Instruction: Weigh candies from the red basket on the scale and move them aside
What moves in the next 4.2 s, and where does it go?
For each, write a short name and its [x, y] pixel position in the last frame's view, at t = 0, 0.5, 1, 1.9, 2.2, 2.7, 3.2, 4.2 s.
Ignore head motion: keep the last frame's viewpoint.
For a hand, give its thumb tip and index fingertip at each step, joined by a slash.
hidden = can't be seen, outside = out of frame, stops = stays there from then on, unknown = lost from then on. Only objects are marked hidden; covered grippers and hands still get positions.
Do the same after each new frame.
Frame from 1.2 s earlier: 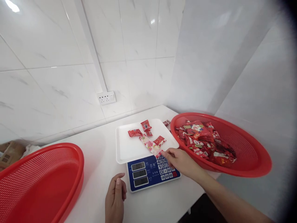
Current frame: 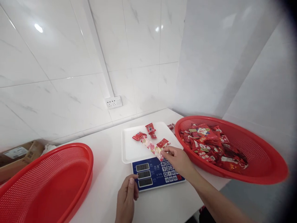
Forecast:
long pink and white candy packet: [153, 148] [158, 161] [158, 159] [161, 158] [161, 159] [162, 160] [161, 159] [173, 157]
left hand: [134, 178]/[139, 177] [158, 160]/[162, 162] [160, 157]/[161, 162] [166, 158]/[164, 156] [167, 161]/[163, 156] [168, 163]/[159, 149] [167, 163]/[147, 144] [173, 173]/[165, 154]
right hand: [161, 151]/[162, 156] [171, 171]/[172, 177] [169, 170]/[168, 176] [167, 171]/[169, 178] [166, 173]/[167, 179] [165, 177]/[165, 179] [166, 176]/[166, 180] [168, 159]/[168, 162]

